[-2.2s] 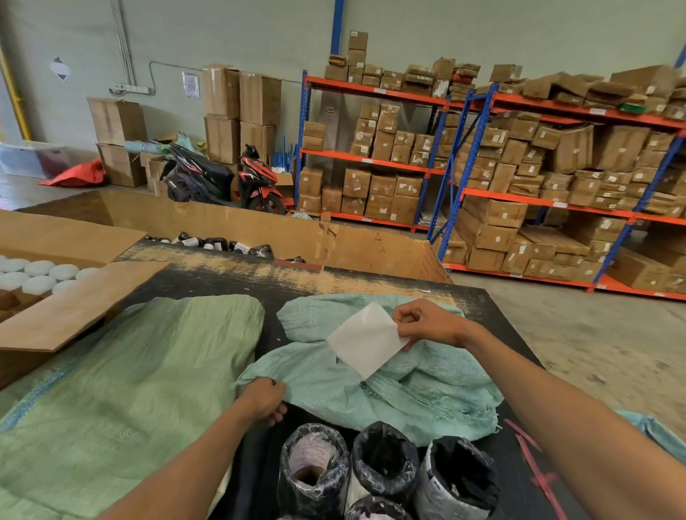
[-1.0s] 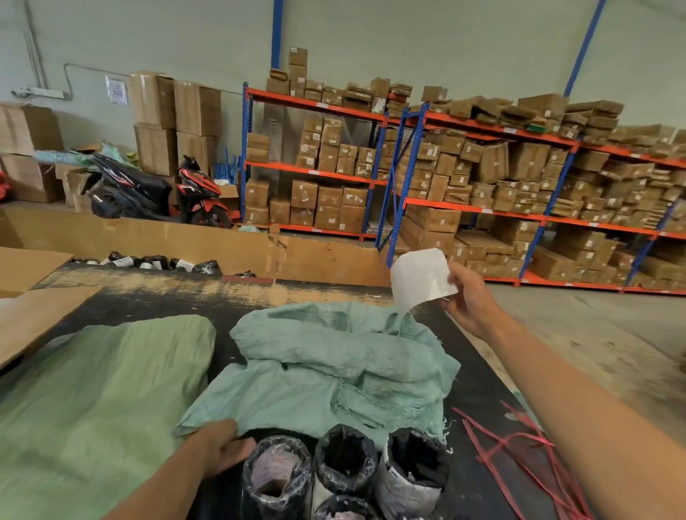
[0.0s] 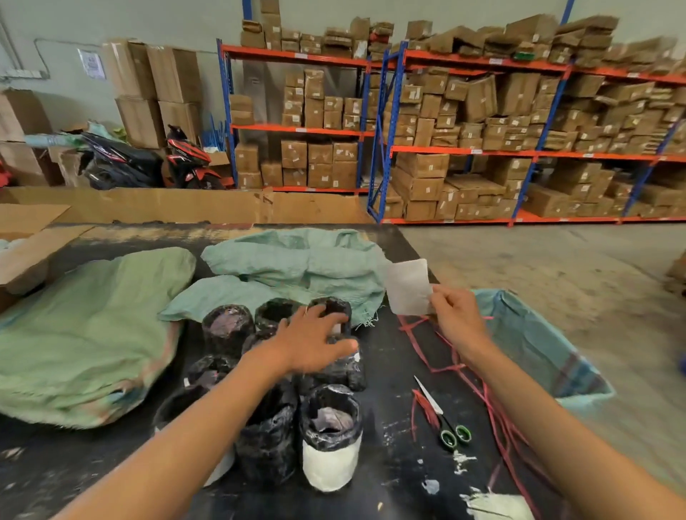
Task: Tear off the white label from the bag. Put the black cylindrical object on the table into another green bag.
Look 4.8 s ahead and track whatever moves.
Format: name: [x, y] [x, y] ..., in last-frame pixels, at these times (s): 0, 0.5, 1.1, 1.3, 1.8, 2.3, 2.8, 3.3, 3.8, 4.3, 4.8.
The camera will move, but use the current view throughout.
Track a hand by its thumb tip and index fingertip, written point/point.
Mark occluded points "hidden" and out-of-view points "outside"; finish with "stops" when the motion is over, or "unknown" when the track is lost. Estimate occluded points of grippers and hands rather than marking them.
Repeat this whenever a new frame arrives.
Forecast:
white paper label: [407, 286] [435, 460] outside outside outside outside outside hidden hidden hidden hidden
green striped woven sack: [91, 332] [91, 332] [91, 332] [91, 332] [91, 332] [91, 332] [91, 332] [91, 332] [107, 323] [139, 319] [142, 336]
left hand: [358, 340]/[348, 314] [369, 383]/[358, 343] [366, 384]/[359, 345] [367, 384]/[360, 346] [366, 385]/[361, 346] [366, 384]/[361, 347] [317, 338]/[322, 335] [111, 343]/[110, 338] [44, 324]/outside [46, 376]/[2, 355] [81, 340]/[78, 339]
right hand: [430, 294]/[410, 288] [478, 513]/[446, 474] outside outside outside/[423, 485] outside/[416, 474] [348, 379]/[338, 361] [161, 327]/[164, 313] [79, 387]/[91, 341] [189, 261]/[189, 266] [148, 295]/[151, 284]

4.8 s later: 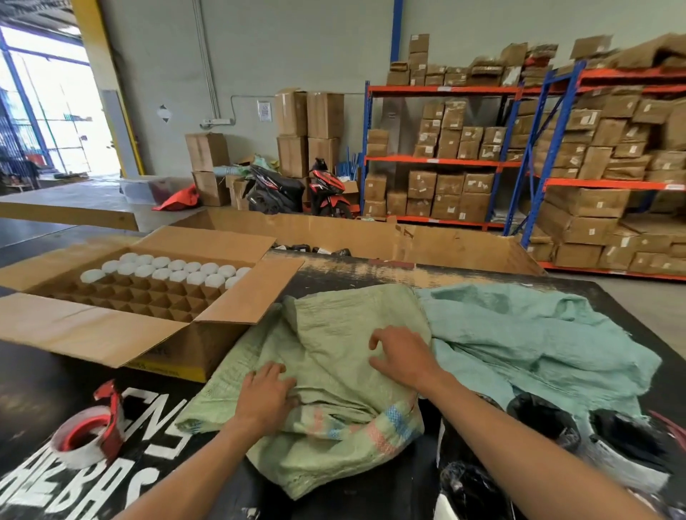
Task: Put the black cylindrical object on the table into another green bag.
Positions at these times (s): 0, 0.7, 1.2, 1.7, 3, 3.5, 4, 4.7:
green striped woven sack: [327, 381] [347, 318] [351, 295] [348, 295] [300, 275] [295, 280] [325, 300] [410, 308]
left hand: [303, 391]/[295, 386] [276, 144]/[270, 133] [276, 197]/[276, 167] [274, 180]/[284, 185] [260, 211]/[260, 171] [209, 152]/[206, 158] [236, 220]/[236, 185] [235, 254]/[239, 220]
right hand: [373, 356]/[372, 342] [385, 257]/[381, 263] [380, 228]/[381, 204] [390, 221]/[390, 214] [359, 183]/[366, 157] [390, 189]/[394, 190] [432, 219]/[435, 204] [442, 204]/[431, 217]

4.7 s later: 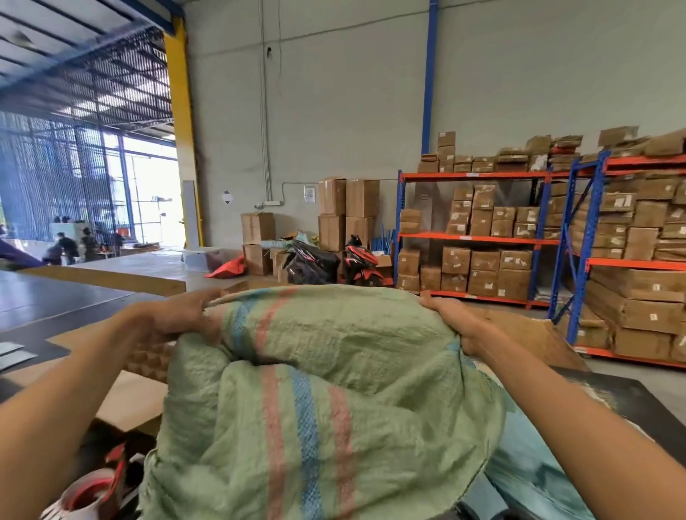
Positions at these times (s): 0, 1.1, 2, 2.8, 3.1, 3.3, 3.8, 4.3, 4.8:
green striped woven sack: [327, 402] [357, 332] [366, 365] [363, 348] [369, 341] [374, 336] [375, 334] [372, 372] [372, 368]
left hand: [222, 342]/[235, 311] [268, 292]/[263, 279] [261, 308]/[269, 294] [240, 300]/[240, 308] unknown
right hand: [414, 300]/[409, 310] [496, 262]/[504, 264] [500, 325]/[494, 334] [490, 331]/[477, 331] unknown

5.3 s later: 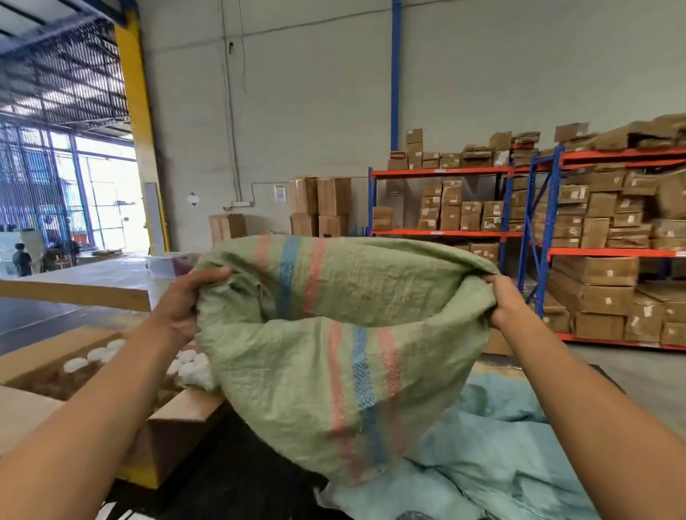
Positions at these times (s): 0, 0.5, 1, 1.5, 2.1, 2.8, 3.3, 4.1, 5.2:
green striped woven sack: [343, 348] [353, 400] [338, 444] [362, 447] [357, 441] [335, 461] [311, 466] [293, 484] [283, 476]
black wrapped cylinder with pink inside: outside outside outside outside outside outside outside outside [424, 500]
left hand: [242, 269]/[254, 271] [258, 323]/[278, 323] [290, 429]/[287, 410] outside [314, 395]/[318, 401] [325, 421]/[333, 407] [263, 459]/[251, 423] [277, 492]/[266, 477] outside
right hand: [476, 277]/[469, 278] [402, 335]/[406, 325] [344, 345]/[360, 340] [349, 381]/[337, 351] [358, 401]/[345, 359] [368, 436]/[354, 417] [363, 402]/[338, 385] [348, 450]/[334, 412] [421, 490]/[449, 482]

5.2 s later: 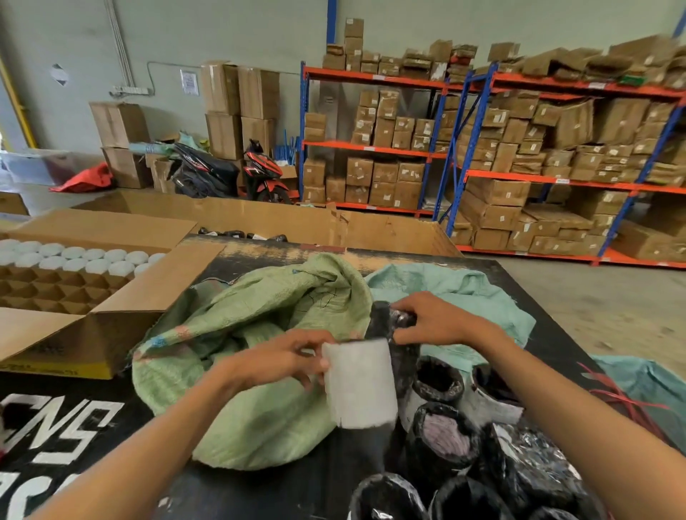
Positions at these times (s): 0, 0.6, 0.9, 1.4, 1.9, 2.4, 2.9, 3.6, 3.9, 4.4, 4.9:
black wrapped cylinder with pink inside: [394, 341] [301, 316] [283, 311] [301, 318] [306, 323] [312, 321] stops
black wrapped cylinder with white label: [360, 383] [246, 300] [239, 291] [240, 342] [258, 342] [242, 351] stops
black wrapped cylinder with white label: [386, 501] [386, 501] [386, 501] [386, 501] [386, 501] [386, 501] [363, 470] [256, 319] [249, 308] [272, 305] [266, 306]
black wrapped cylinder with white label: [433, 391] hidden hidden hidden hidden [433, 392] [427, 366] [314, 336] [311, 342] [308, 353] [309, 346]
left hand: [329, 365]/[333, 365] [236, 304]/[238, 303] [249, 321]/[232, 299] [236, 382]/[220, 380] [269, 355]/[251, 356] [384, 467]/[380, 454] [347, 412]/[361, 416] [232, 315]/[237, 289] [235, 344]/[244, 304] [256, 331]/[274, 307] [320, 319]/[307, 333]
right hand: [392, 334]/[415, 326] [308, 288]/[323, 293] [294, 304]/[296, 305] [320, 321]/[319, 284] [333, 312]/[328, 299] [422, 365]/[398, 356] [436, 331]/[419, 327] [330, 303]/[323, 305] [339, 324]/[325, 320] [325, 320]/[332, 329] [374, 302]/[366, 298]

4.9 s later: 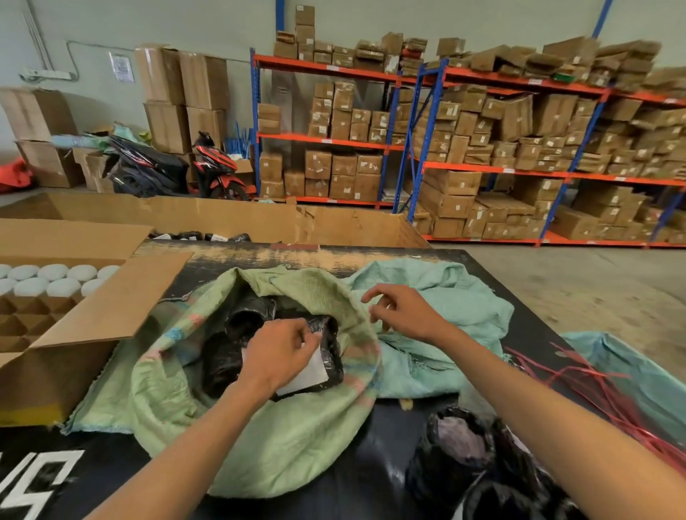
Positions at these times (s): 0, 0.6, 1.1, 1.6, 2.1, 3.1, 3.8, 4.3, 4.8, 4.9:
black wrapped cylinder with white label: [303, 359] [309, 372] stops
black labelled cylinder with pink inside: [452, 456] [434, 442] [252, 319] [226, 327] [225, 318] [220, 320] stops
black wrapped cylinder with white label: [494, 388] [489, 390] [378, 286] [285, 330] [291, 327] [270, 331] stops
black plastic-wrapped roll: [564, 468] [564, 468] [564, 468] hidden hidden [581, 455] [360, 328] [263, 344] [260, 364] [264, 365]
black plastic-wrapped roll: hidden hidden hidden hidden hidden [490, 409] [416, 311] [301, 310] [313, 325] [313, 325]
left hand: [319, 330]/[306, 348] [418, 407]/[416, 394] [245, 323]/[241, 315] [224, 362]/[208, 312] [264, 333]/[253, 298] [552, 460]/[514, 419] [341, 306]/[303, 289] [252, 355]/[235, 328] [263, 375]/[228, 357] [265, 369]/[233, 349]
right hand: [374, 307]/[364, 303] [465, 395]/[469, 358] [378, 272]/[391, 265] [282, 334]/[292, 303] [319, 324]/[312, 308] [498, 422]/[463, 396] [421, 305]/[421, 283] [306, 294]/[308, 285] [308, 323]/[315, 312] [312, 320]/[317, 307]

